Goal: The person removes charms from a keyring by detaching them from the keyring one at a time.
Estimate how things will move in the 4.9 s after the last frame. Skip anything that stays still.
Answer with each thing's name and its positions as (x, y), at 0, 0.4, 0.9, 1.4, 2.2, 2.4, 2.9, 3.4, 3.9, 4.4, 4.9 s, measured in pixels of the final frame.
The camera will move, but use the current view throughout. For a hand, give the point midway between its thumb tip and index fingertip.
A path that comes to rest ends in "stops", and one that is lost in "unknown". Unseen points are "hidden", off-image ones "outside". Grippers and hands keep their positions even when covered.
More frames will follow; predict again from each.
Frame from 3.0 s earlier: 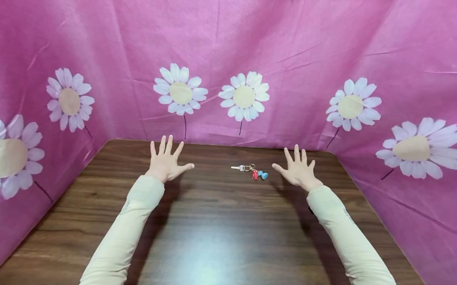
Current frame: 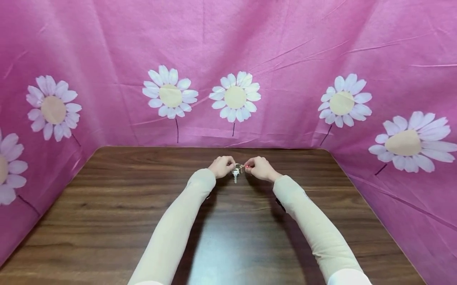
keyring with silver key and blue charm: (238, 169) (237, 167) (238, 174) (228, 179) (227, 179) (223, 183) (224, 185) (229, 184) (229, 185) (228, 187) (224, 187)
red figure charm: (248, 168) (246, 165) (246, 170) (242, 178) hidden hidden hidden hidden hidden hidden hidden
left hand: (239, 167) (239, 164) (241, 174) (230, 178) (227, 174) (225, 177) (226, 179) (229, 179) (229, 182) stops
right hand: (250, 169) (249, 165) (248, 170) (242, 180) (235, 180) (237, 181) (236, 179) (239, 175) (236, 174) stops

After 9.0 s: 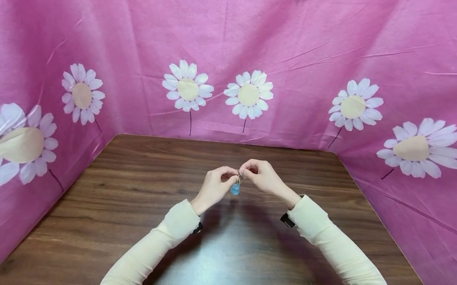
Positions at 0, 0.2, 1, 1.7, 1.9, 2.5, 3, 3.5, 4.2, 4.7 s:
left hand: (243, 177) (244, 177) (242, 178) (244, 170) (243, 170) (242, 172) (243, 172) (238, 169) (240, 171) (243, 173)

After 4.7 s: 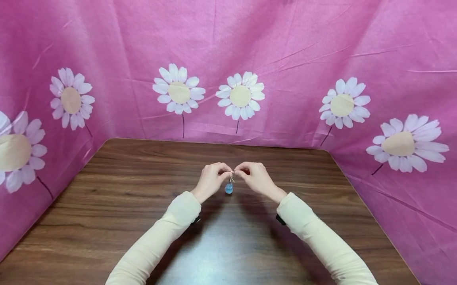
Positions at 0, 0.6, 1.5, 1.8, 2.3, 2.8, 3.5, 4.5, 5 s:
keyring with silver key and blue charm: (230, 180) (226, 179) (228, 176) (230, 173) (230, 172) (229, 175) (230, 177) (229, 176) (212, 165)
red figure charm: hidden (237, 172) (240, 168) (241, 168) (240, 165) (240, 162) (238, 164) (244, 170) (255, 169)
left hand: (236, 174) (231, 172) (231, 169) (230, 166) (230, 165) (234, 169) (237, 169) (233, 169) (216, 159)
right hand: (238, 173) (238, 174) (242, 173) (241, 172) (241, 169) (240, 166) (239, 168) (246, 173) (258, 171)

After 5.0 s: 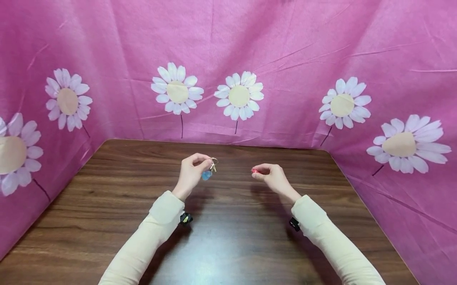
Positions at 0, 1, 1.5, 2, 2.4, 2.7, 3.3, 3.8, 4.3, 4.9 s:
keyring with silver key and blue charm: (211, 168) (213, 182) (214, 183) (214, 182) (213, 179) (215, 178) (221, 180) (222, 178) stops
red figure charm: (254, 171) (244, 166) (245, 170) stops
left hand: (215, 161) (218, 175) (219, 175) (218, 175) (216, 172) (218, 170) (226, 172) (225, 170) (222, 170) (218, 169)
right hand: (257, 173) (247, 169) (247, 173) (248, 171) (250, 161) (248, 161) (225, 180) (224, 181) (225, 179) (226, 175)

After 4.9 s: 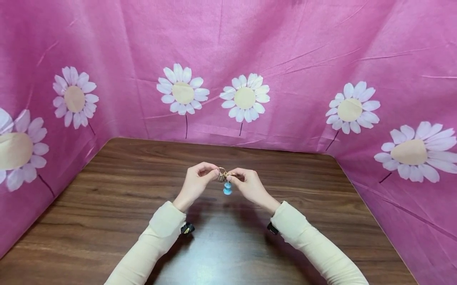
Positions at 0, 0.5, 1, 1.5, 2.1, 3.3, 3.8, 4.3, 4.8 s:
left hand: (222, 171) (223, 172) (223, 173) (223, 176) (225, 177) (228, 178) (233, 183) stops

